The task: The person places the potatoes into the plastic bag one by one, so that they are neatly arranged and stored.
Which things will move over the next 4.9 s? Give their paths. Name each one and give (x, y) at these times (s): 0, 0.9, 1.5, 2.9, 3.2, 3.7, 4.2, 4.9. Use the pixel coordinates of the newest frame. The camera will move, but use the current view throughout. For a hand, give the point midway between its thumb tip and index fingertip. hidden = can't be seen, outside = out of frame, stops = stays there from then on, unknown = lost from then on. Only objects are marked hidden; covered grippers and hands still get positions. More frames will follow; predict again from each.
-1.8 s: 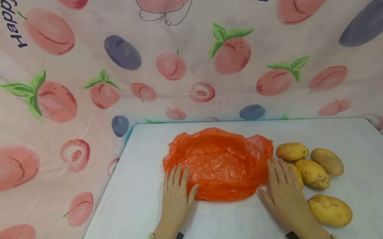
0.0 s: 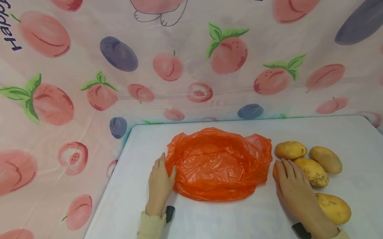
small yellow potato: (281, 172) (279, 169) (280, 165) (267, 153) (258, 153) (241, 154) (228, 154) (218, 151)
right hand: (277, 173) (277, 172) (276, 165) (264, 154) (255, 153) (237, 154) (225, 155) (216, 152)

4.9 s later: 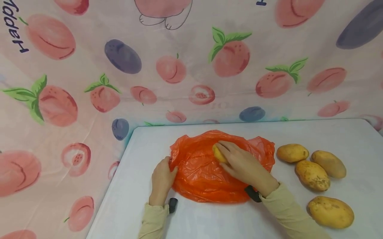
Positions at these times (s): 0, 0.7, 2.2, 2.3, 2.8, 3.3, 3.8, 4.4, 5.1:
small yellow potato: (220, 153) (212, 152) (209, 147) (209, 147) (209, 146) (209, 147) (213, 147) stops
right hand: (219, 154) (211, 155) (207, 148) (207, 148) (207, 148) (207, 150) (211, 152) (217, 153) (229, 158)

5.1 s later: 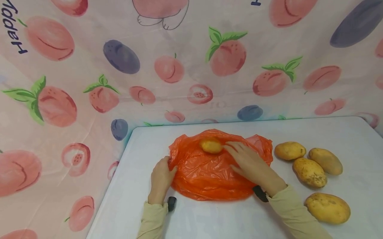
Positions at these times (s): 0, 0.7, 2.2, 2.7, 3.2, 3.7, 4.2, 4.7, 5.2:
small yellow potato: (290, 151) (290, 151) (290, 151) (290, 151) (290, 151) (290, 151) (285, 151) (284, 148) (284, 143)
right hand: (227, 157) (238, 154) (266, 146) (269, 145) (273, 145) (277, 148) (280, 150) (279, 149) (275, 144)

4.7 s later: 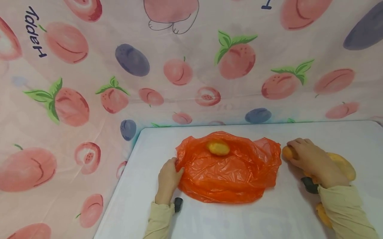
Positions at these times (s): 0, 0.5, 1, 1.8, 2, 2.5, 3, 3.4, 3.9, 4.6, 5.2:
small yellow potato: (293, 153) (293, 147) (293, 143) (289, 138) (284, 139) (271, 141) (261, 144) (252, 146) (243, 148) (229, 152) (219, 156)
right hand: (287, 153) (284, 147) (285, 143) (283, 139) (278, 140) (266, 142) (256, 144) (247, 146) (239, 149) (226, 152) (215, 156)

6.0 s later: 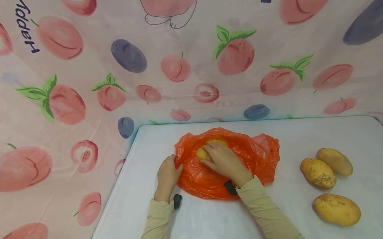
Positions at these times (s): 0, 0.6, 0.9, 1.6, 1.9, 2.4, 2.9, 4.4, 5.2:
small yellow potato: (206, 154) (200, 153) (198, 152) (197, 152) (197, 153) (197, 156) stops
right hand: (202, 155) (197, 154) (195, 153) (193, 152) (192, 154) (193, 155) (195, 155) (221, 152) (239, 155)

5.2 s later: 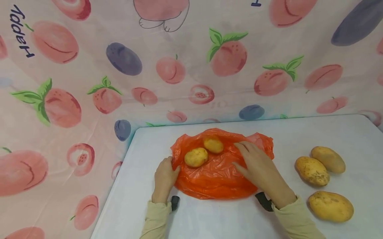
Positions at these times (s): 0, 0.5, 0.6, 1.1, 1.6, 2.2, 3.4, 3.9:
right hand: (235, 155) (246, 158) (249, 158) (261, 162) (271, 166) (279, 171) (299, 187) (301, 194)

